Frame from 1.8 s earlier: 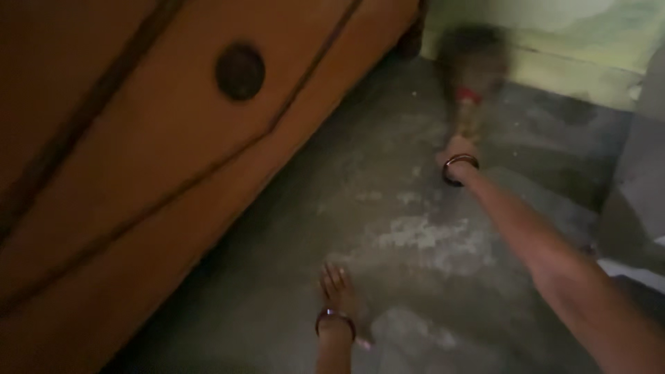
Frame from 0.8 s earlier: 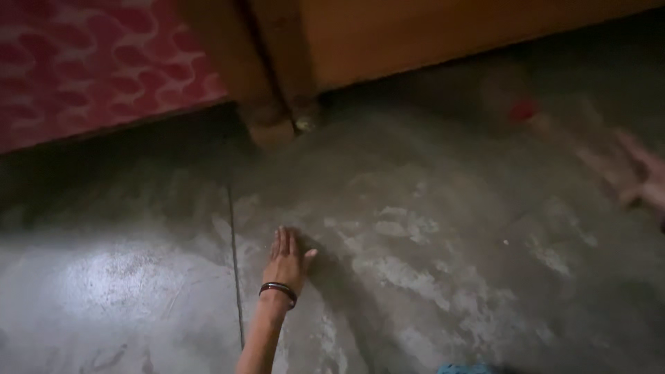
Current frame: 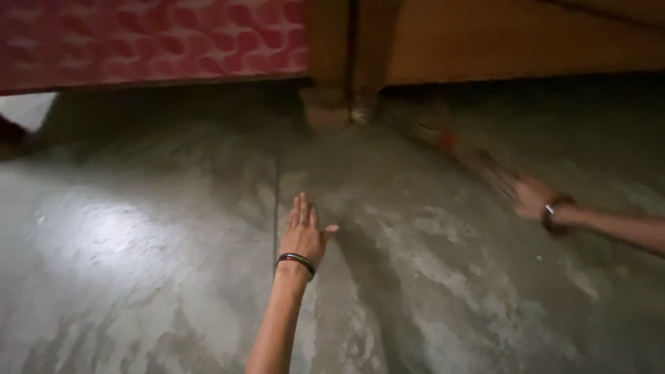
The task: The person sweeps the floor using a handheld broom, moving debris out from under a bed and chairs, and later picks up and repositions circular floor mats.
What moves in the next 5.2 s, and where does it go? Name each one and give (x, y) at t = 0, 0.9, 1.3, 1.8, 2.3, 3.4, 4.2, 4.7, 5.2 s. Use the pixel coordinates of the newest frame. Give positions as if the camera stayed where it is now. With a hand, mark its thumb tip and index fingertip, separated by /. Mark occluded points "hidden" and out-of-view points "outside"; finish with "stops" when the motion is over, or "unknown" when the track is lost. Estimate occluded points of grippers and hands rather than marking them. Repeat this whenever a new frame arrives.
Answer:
straw hand broom with red band: (447, 140) (496, 190) (340, 287) (269, 162) (183, 258) (67, 234) outside stops
left hand: (333, 227)/(308, 204) (294, 230)/(270, 220) (256, 246)/(231, 241) (152, 315)/(129, 313) (176, 293)/(160, 289) (90, 347)/(64, 351) outside unknown
right hand: (507, 198)/(488, 174) (581, 283)/(552, 234) (429, 320)/(410, 307) (342, 234)/(333, 196) (278, 305)/(255, 274) (193, 235)/(160, 208) outside unknown

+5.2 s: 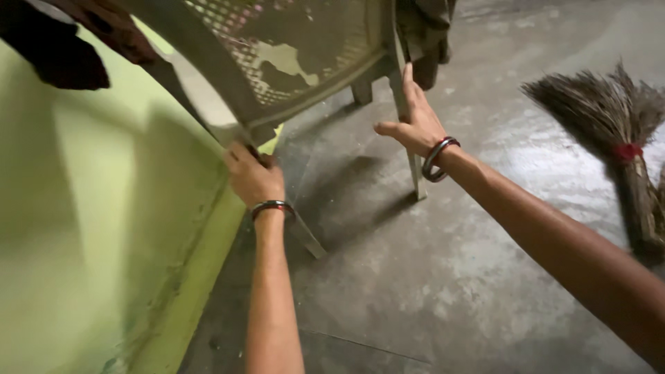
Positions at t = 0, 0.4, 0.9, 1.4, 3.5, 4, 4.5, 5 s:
straw hand broom with red band: (625, 152) (625, 152) (625, 152) (625, 152) (149, 363) (223, 246) (342, 246) (500, 260)
grey plastic chair: (275, 83) (269, 83) (286, 48) (292, 42) (354, 127) stops
left hand: (267, 155)/(243, 149) (303, 153)/(279, 147) (352, 89)/(342, 93) (398, 93)/(397, 97) (205, 311)/(164, 325) (215, 285)/(178, 290) (288, 272)/(254, 262) (389, 251)/(358, 229)
right hand: (381, 129)/(416, 60) (401, 97)/(400, 69) (409, 167)/(411, 121) (517, 196)/(516, 163) (277, 331)/(275, 340) (271, 250)/(273, 257) (388, 279)/(375, 272) (573, 312)/(552, 304)

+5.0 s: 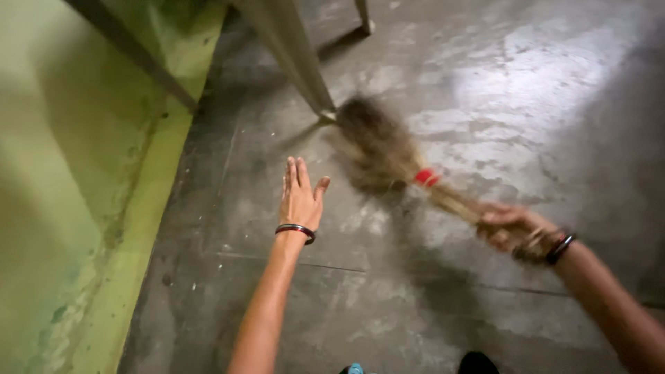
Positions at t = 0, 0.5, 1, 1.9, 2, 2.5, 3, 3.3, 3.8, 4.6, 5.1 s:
straw hand broom with red band: (424, 179) (444, 290) (585, 152) outside outside (597, 73) outside outside outside (504, 24) (501, 49)
left hand: (327, 179)/(297, 160) (400, 160)/(368, 135) (490, 139)/(456, 116) (532, 130)/(519, 100) (521, 127)/(507, 99) (486, 103)/(471, 75) (520, 76)/(517, 43) (549, 79)/(551, 43) (513, 61)/(503, 40) (413, 54)/(400, 41) (381, 32)/(367, 28)
right hand: (483, 218)/(469, 213) (519, 317)/(500, 306) (602, 232)/(602, 214) outside outside (577, 165)/(594, 145) outside outside (635, 192)/outside (483, 125)/(511, 83) (555, 113)/(521, 91)

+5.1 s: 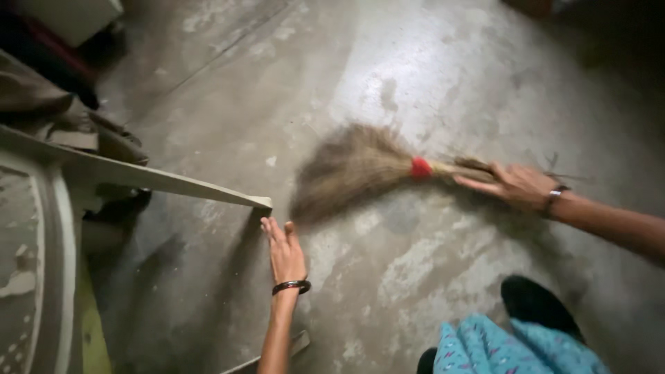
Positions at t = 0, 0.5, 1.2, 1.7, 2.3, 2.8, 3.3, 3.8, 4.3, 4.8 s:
straw hand broom with red band: (419, 167) (355, 275) (241, 223) (141, 266) (282, 261) (397, 109) (381, 108) (493, 124) (554, 60) (509, 62)
left hand: (288, 222)/(267, 215) (213, 292)/(202, 296) (173, 259)/(165, 267) (168, 233)/(155, 238) (263, 161)/(229, 172) (297, 117)/(262, 129) (351, 101)/(325, 109) (355, 82)/(339, 93) (339, 96)/(332, 105) (307, 115)/(301, 125)
right hand: (504, 180)/(458, 178) (449, 277)/(400, 252) (276, 291)/(272, 272) (195, 288)/(193, 296) (351, 260)/(334, 255) (460, 132)/(446, 126) (437, 132)/(426, 127) (581, 130)/(569, 122) (550, 143)/(573, 83) (476, 135)/(503, 93)

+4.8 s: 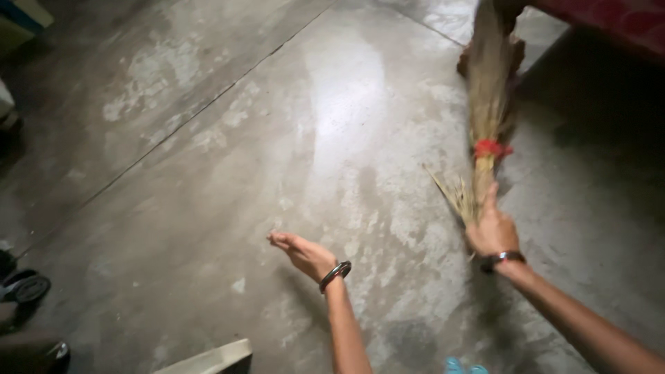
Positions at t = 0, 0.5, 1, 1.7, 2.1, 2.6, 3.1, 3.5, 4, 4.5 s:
straw hand broom with red band: (488, 149) (296, 159) (304, 178) (177, 257) (276, 98) (365, 155) (275, 207) (298, 60) (147, 208) (146, 97)
left hand: (280, 234)/(270, 234) (234, 275)/(220, 267) (204, 320)/(170, 317) (164, 277)/(134, 292) (180, 259)/(148, 273) (269, 159)/(240, 163) (219, 131)/(190, 132) (166, 178)/(158, 182) (89, 228)/(76, 238) (86, 222)/(75, 234)
right hand: (468, 223)/(487, 179) (350, 239)/(342, 198) (367, 179)/(365, 173) (233, 225)/(230, 221) (314, 138)/(313, 126) (433, 160)/(421, 152) (342, 193)/(328, 183) (333, 98)/(335, 94) (212, 186)/(215, 185) (195, 134)/(202, 129)

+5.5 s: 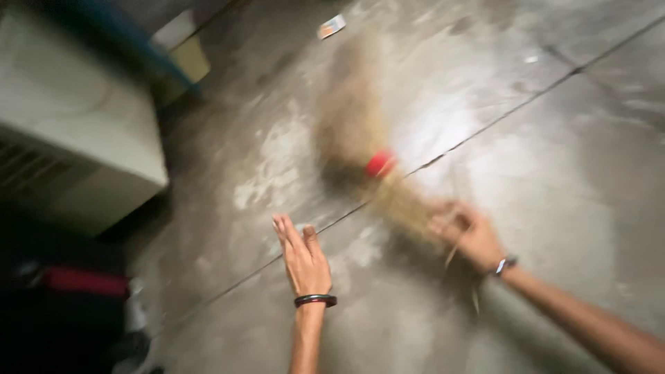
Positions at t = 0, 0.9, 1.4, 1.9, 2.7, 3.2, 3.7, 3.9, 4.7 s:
straw hand broom with red band: (380, 164) (465, 161) outside (417, 135) (599, 73) outside outside (601, 46) outside
left hand: (308, 226)/(282, 213) (450, 142)/(444, 143) outside/(660, 207) (409, 129)/(404, 132) (515, 77)/(494, 67) (648, 15)/outside outside outside outside
right hand: (434, 224)/(438, 207) (528, 237)/(526, 220) (585, 299)/(657, 288) (431, 200)/(437, 187) (569, 136)/(579, 131) outside outside (639, 113)/(641, 111) outside

